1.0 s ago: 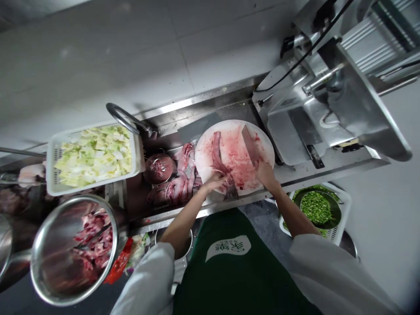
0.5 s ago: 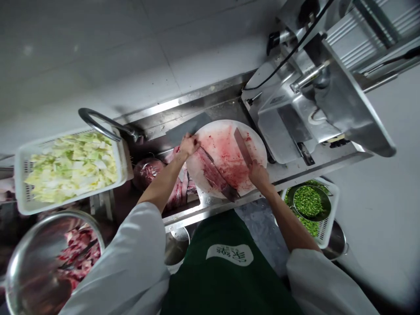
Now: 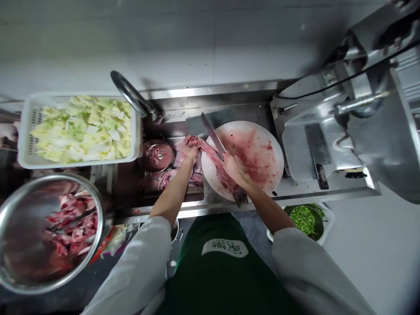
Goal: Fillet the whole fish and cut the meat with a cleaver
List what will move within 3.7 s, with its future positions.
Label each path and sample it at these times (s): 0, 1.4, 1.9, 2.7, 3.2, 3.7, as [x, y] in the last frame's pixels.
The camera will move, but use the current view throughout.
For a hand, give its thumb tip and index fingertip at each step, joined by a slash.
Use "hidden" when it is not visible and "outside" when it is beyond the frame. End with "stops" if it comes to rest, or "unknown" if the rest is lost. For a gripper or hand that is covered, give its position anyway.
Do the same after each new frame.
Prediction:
steel cleaver: [213, 135] [221, 155] [233, 137] [234, 140] [247, 141] [241, 140]
fish backbone with tail: [220, 166] [220, 168] [210, 169] [200, 170] [197, 177] [196, 185]
left hand: [204, 141]/[199, 142] [200, 144]/[198, 144] [181, 155]/[178, 159] [173, 167]/[172, 172] [167, 179]/[168, 184] [172, 188]/[172, 192]
right hand: [224, 155]/[224, 156] [233, 168]/[233, 170] [243, 153]/[245, 153] [245, 156]/[248, 155] [254, 158]/[256, 157] [244, 165]/[247, 161]

